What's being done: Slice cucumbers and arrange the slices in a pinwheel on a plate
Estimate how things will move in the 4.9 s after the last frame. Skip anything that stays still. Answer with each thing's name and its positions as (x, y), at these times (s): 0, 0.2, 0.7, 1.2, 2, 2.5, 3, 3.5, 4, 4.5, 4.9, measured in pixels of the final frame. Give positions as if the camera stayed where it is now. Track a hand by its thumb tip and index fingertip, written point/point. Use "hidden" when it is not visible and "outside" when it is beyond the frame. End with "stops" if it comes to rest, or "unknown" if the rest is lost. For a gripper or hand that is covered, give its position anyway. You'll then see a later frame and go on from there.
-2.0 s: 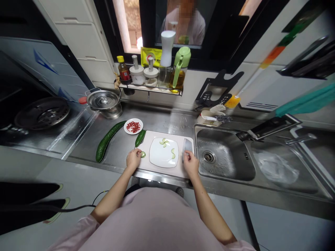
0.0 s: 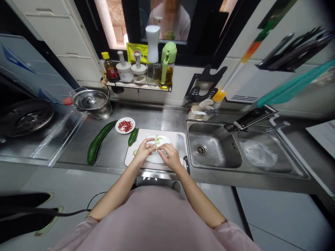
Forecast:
thin cucumber slice: (157, 147) (157, 147) (157, 145) (158, 148) (160, 147) (165, 146) (167, 147) stops
left hand: (158, 145)/(155, 140) (158, 146)/(155, 139) (158, 146)/(155, 137) (159, 146)/(155, 137) (160, 146)/(157, 139) (164, 144)/(163, 141) (164, 149)/(164, 147) stops
right hand: (159, 151)/(157, 150) (159, 150)/(157, 151) (159, 149)/(159, 152) (160, 148)/(160, 152) (162, 147)/(162, 151) (166, 145)/(169, 147) (168, 148)/(170, 149) (169, 148)/(170, 148) (169, 148)/(171, 147) stops

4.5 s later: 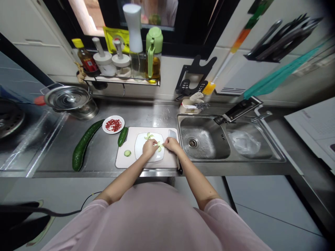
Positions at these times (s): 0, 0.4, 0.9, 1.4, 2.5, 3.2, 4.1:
left hand: (157, 146)/(157, 144) (157, 146)/(157, 144) (158, 145)/(157, 144) (158, 145)/(157, 144) (152, 152)/(152, 151) (122, 150)/(121, 149) (126, 152)/(126, 152)
right hand: (164, 145)/(166, 144) (161, 144)/(165, 145) (160, 146)/(164, 145) (160, 144)/(164, 145) (173, 139)/(175, 142) (180, 139)/(182, 144) (175, 141)/(178, 145)

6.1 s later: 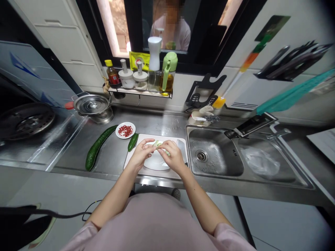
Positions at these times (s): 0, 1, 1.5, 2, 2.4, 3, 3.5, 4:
thin cucumber slice: (157, 147) (157, 159) (156, 162) stops
left hand: (157, 147)/(154, 141) (157, 158)/(156, 151) (154, 161)/(157, 157) (154, 160)/(156, 159) stops
right hand: (159, 149)/(157, 148) (158, 159)/(158, 161) (159, 163)/(159, 165) (159, 166)/(158, 166) stops

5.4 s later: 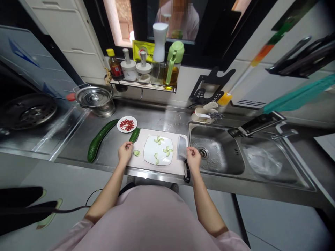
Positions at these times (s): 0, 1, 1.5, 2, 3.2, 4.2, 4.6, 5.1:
thin cucumber slice: (137, 153) (137, 153) (138, 152) (153, 144) (156, 141) (158, 142) (157, 146) (156, 153)
left hand: (132, 145)/(132, 143) (137, 151)/(135, 152) (138, 149)/(137, 149) (151, 143)/(149, 138) (157, 141)/(155, 135) (159, 140)/(156, 133) (157, 145)/(154, 141) (156, 153)/(152, 151)
right hand: (188, 148)/(187, 149) (183, 150)/(183, 150) (183, 150)/(182, 150) (164, 144)/(163, 143) (159, 144)/(156, 142) (159, 142)/(160, 145) (159, 147)/(160, 148) (159, 152)/(159, 152)

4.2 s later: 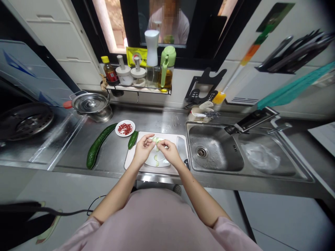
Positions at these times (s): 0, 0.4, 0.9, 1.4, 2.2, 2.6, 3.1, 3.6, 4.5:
thin cucumber slice: (157, 144) (156, 148) (155, 156) (155, 158) stops
left hand: (157, 142)/(154, 135) (156, 147)/(153, 143) (155, 155)/(151, 153) (151, 160)/(151, 159) (154, 160)/(153, 160) (153, 161)/(153, 160) (153, 161)/(153, 160) (153, 161)/(153, 160) (155, 158)/(153, 158)
right hand: (157, 144)/(158, 147) (158, 149)/(159, 150) (159, 154)/(158, 154) (158, 157)/(158, 158) (158, 158)/(158, 159) (158, 157)/(158, 158) (159, 157)/(159, 157) (160, 157)/(159, 158) (163, 156)/(163, 156)

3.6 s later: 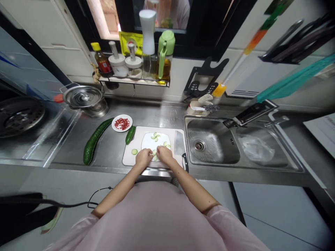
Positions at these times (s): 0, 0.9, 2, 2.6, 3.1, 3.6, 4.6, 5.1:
thin cucumber slice: (135, 151) (135, 151) (135, 151) (135, 151) (135, 150) (141, 146) (149, 142) (150, 142)
left hand: (151, 156)/(152, 154) (153, 153)/(152, 153) (144, 145)/(143, 145) (132, 149)/(131, 148) (136, 151)/(134, 150) (141, 144)/(139, 142) (149, 139)/(150, 136) (150, 141)/(147, 133)
right hand: (158, 152)/(158, 152) (161, 150)/(161, 151) (183, 138)/(183, 137) (185, 144)/(184, 143) (184, 143)/(184, 144) (181, 141)/(180, 142) (154, 144)/(150, 143) (153, 145)/(151, 144)

